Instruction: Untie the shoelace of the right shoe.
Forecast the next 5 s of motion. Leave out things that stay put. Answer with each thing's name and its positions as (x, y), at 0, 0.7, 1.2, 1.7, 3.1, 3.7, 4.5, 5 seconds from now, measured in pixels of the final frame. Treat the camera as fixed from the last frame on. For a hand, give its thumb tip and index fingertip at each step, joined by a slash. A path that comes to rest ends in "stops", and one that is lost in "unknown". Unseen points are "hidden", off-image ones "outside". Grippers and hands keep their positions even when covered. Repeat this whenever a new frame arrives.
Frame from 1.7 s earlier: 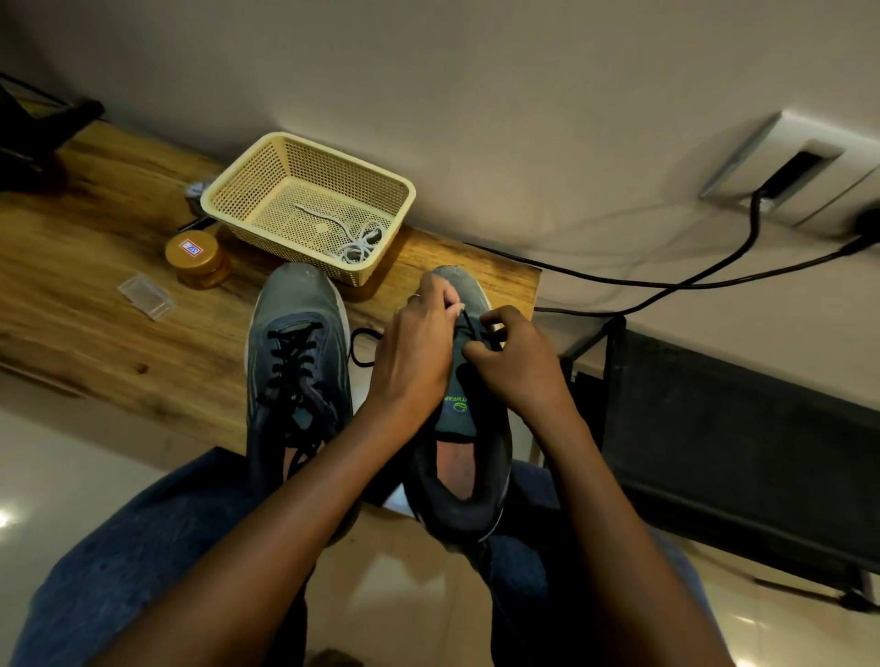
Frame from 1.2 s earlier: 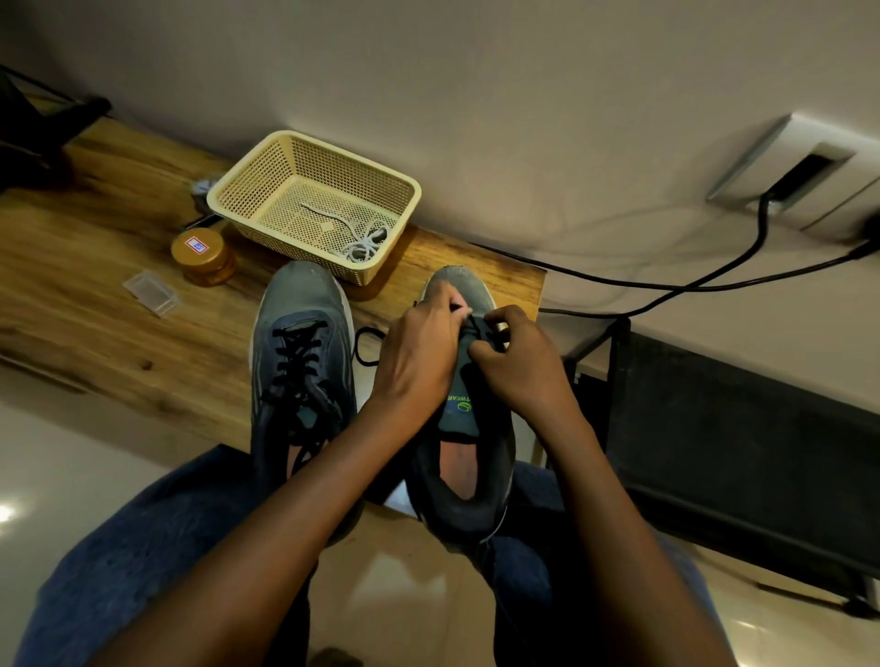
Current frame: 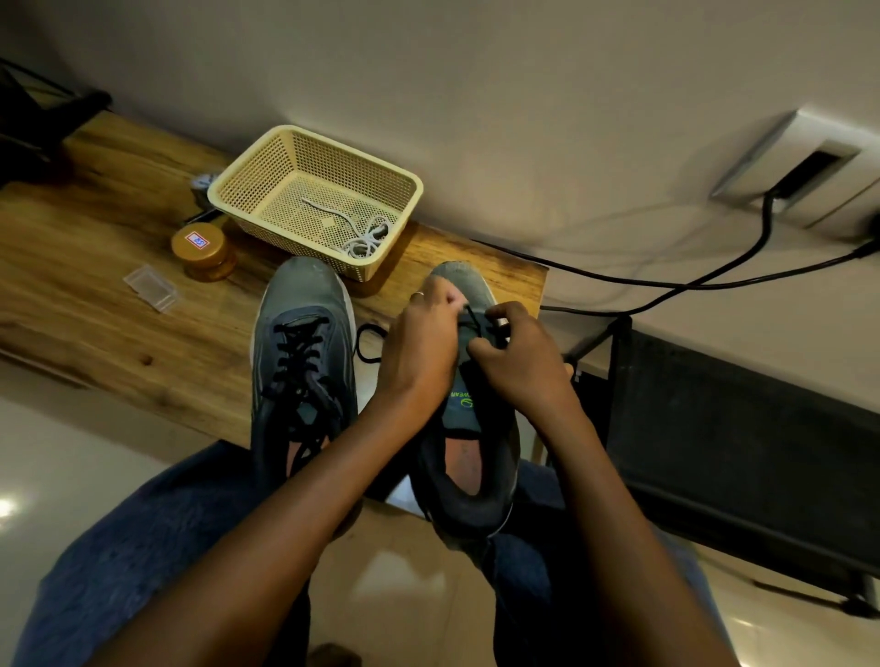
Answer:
black shoelace: (472, 318) (475, 324) (483, 336) (472, 322) (472, 325) (467, 312) stops
left hand: (453, 291)/(454, 292) (461, 304)/(460, 306) (476, 313)/(473, 303) (457, 295)/(454, 294) (463, 314)/(468, 301) (449, 283)/(446, 282) (457, 295)/(452, 289) (471, 317)/(472, 311)
right hand: (472, 335)/(486, 304) (491, 309)/(515, 287) (465, 382)/(477, 346) (489, 374)/(487, 358) (482, 372)/(483, 347) stops

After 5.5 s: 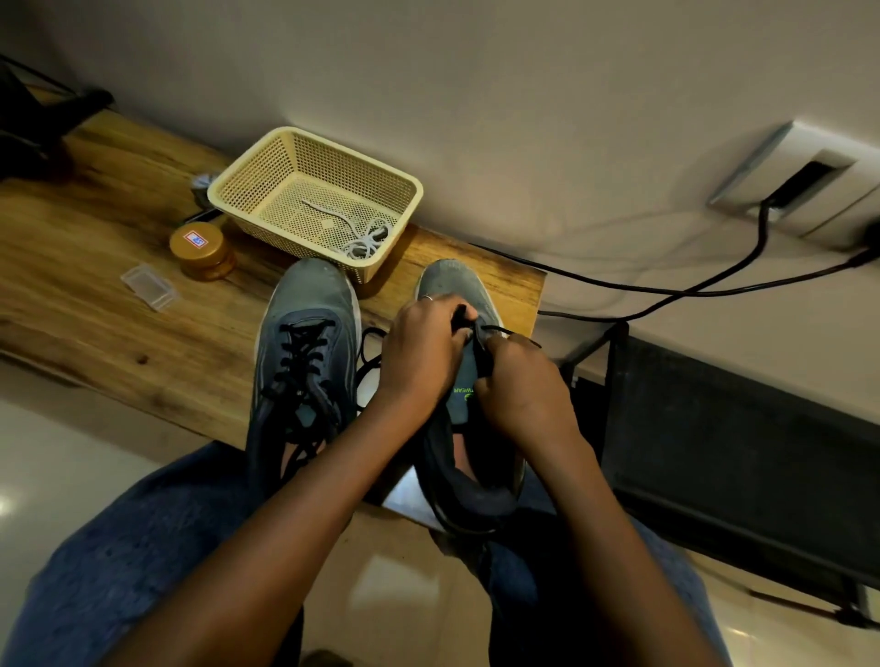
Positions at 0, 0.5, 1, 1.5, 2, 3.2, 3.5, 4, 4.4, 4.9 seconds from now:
grey sneaker: (463, 399) (463, 396) (463, 398) (462, 399) (463, 400) (455, 406) (454, 406) (449, 401) (446, 406) (456, 402)
black shoelace: (463, 319) (459, 308) (463, 320) (445, 301) (398, 293) (458, 324) (458, 322) (396, 315) (408, 277) (443, 268)
left hand: (467, 322)/(472, 310) (445, 287)/(438, 286) (471, 323)/(475, 309) (457, 291)/(446, 296) (409, 283)/(410, 283) (441, 318)/(439, 304) (445, 325)/(442, 313) (399, 221)/(407, 225) (398, 208)/(407, 206) (449, 305)/(405, 332)
right hand: (489, 367)/(482, 341) (485, 365)/(482, 339) (488, 368)/(486, 343) (488, 366)/(479, 342) (488, 367)/(482, 352) (482, 357)/(481, 359) (484, 357)/(483, 356) (458, 317)/(480, 289) (418, 307)/(423, 319) (562, 271)/(568, 282)

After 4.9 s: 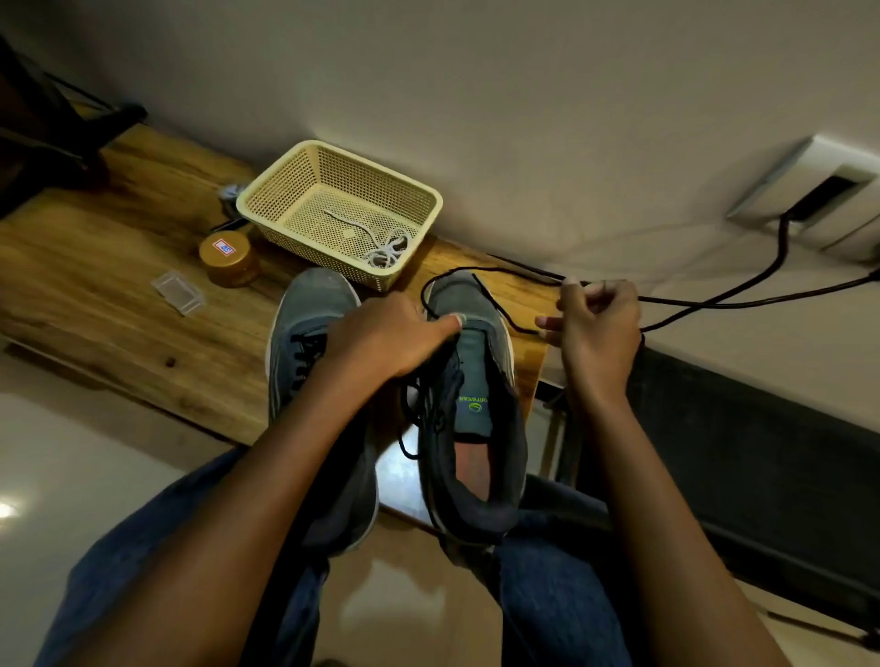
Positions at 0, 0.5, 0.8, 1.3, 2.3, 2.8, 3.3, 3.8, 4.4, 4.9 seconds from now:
grey sneaker: (472, 407) (457, 402) (463, 403) (459, 399) (454, 403) (456, 401) (455, 402) stops
black shoelace: (461, 275) (455, 302) (457, 316) (473, 315) (452, 325) (462, 320) (452, 329) (460, 326) stops
left hand: (467, 312)/(422, 338) (432, 363)/(433, 340) (445, 350)/(444, 336) (438, 332)/(440, 328) (441, 324)/(437, 334) (440, 323)/(440, 333) (438, 324)/(436, 329) (438, 328)/(435, 328) (436, 329)/(432, 340) (434, 328)/(429, 345)
right hand: (578, 279)/(584, 290) (467, 336)/(430, 312) (462, 324)/(466, 317) (505, 304)/(505, 299) (454, 330)/(470, 313) (494, 299)/(500, 303) (453, 328)/(470, 322) (477, 314)/(494, 298) (482, 308)/(490, 310) (476, 308)/(488, 312)

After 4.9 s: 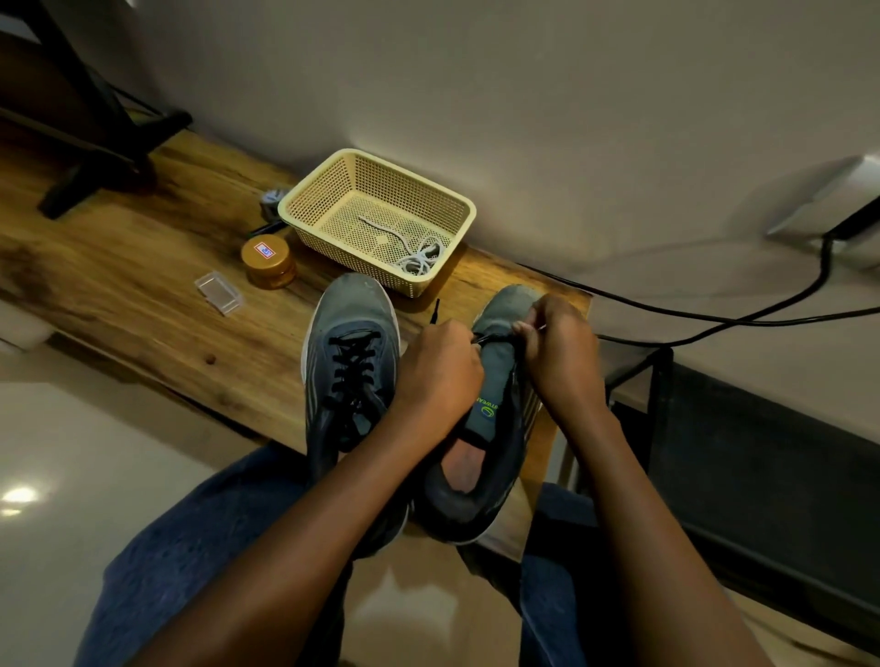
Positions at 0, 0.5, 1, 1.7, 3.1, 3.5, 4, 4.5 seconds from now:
black shoelace: (498, 337) (494, 333) (488, 341) (496, 338) (501, 332) (490, 340) (486, 340) (479, 332)
right hand: (515, 318)/(527, 323) (516, 319)/(524, 323) (495, 336)/(508, 334) (519, 321)/(525, 325) (533, 318)/(536, 327) (499, 329)/(513, 333) stops

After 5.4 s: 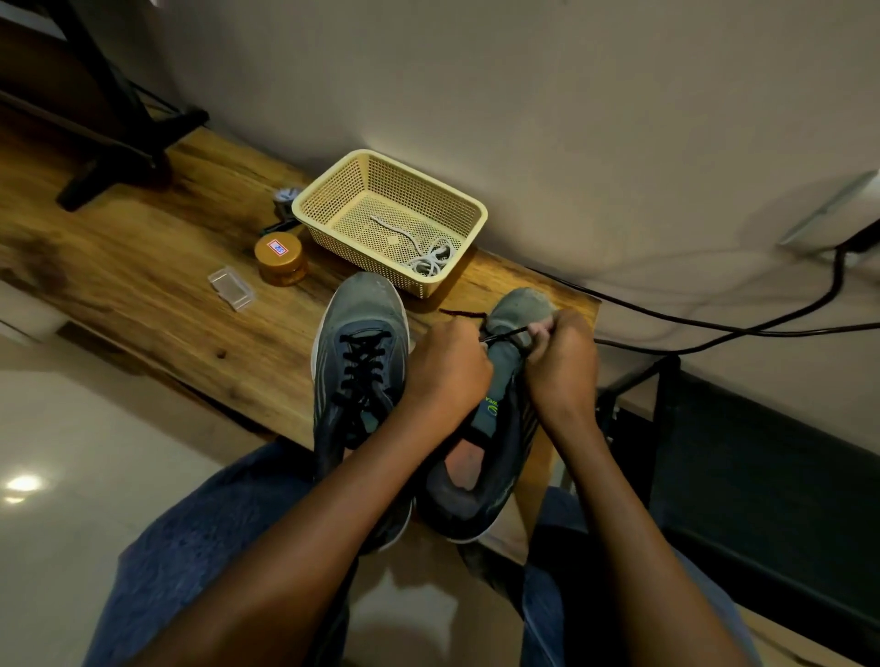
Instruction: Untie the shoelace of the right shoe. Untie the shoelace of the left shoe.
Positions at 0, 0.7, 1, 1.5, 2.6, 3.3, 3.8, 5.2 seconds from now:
grey sneaker: (492, 414) (495, 414) (494, 413) (492, 413) (492, 412) (495, 412) (497, 412) (521, 466)
black shoelace: (503, 334) (497, 340) (507, 335) (505, 335) (507, 335) (500, 340) (562, 325) outside
right hand: (541, 327)/(538, 330) (504, 335)/(511, 332) (540, 322)/(542, 332) (527, 323)/(532, 337) (541, 323)/(536, 327) (513, 335)/(523, 341) (560, 342)/(565, 333) (589, 481)/(590, 518)

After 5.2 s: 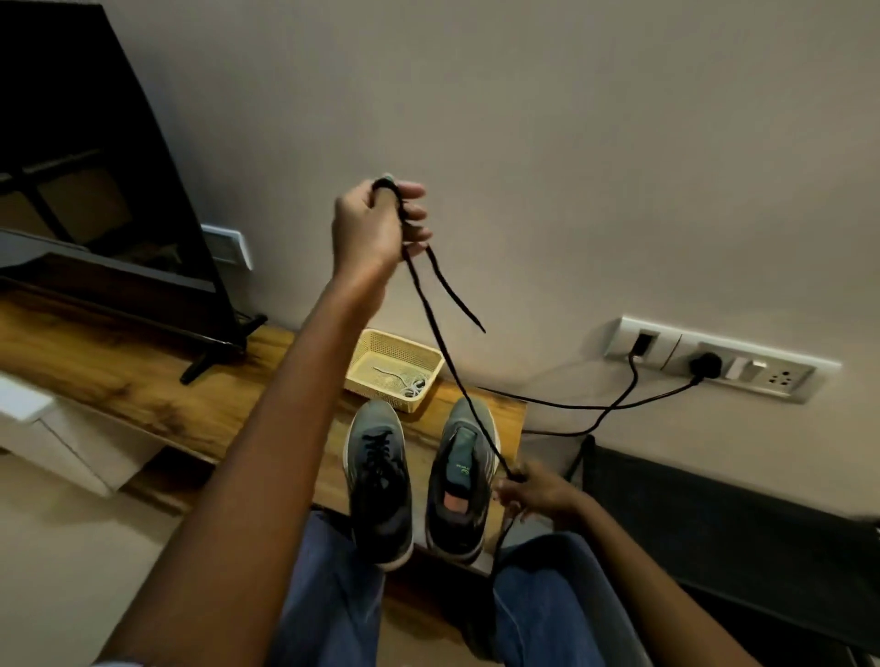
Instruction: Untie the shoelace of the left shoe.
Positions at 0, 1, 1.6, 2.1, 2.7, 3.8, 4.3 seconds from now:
grey sneaker: (462, 479) (462, 479) (462, 479) (462, 479) (464, 459) (453, 392) hidden
grey sneaker: (378, 483) (378, 483) (378, 483) (378, 483) (373, 464) (435, 498) hidden
black shoelace: (430, 316) (487, 310) (455, 417) (452, 462) (460, 465) (482, 393) hidden
left hand: (385, 185)/(423, 194) (482, 267)/(498, 287) (437, 406)/(451, 421) (463, 477)/(457, 480) (412, 469)/(421, 452) (416, 519)/(400, 486) unknown
right hand: (502, 486)/(501, 500) (496, 250)/(495, 244) (465, 387)/(461, 376) (465, 476)/(467, 481) (429, 521)/(433, 492) (463, 449)/(465, 451) unknown

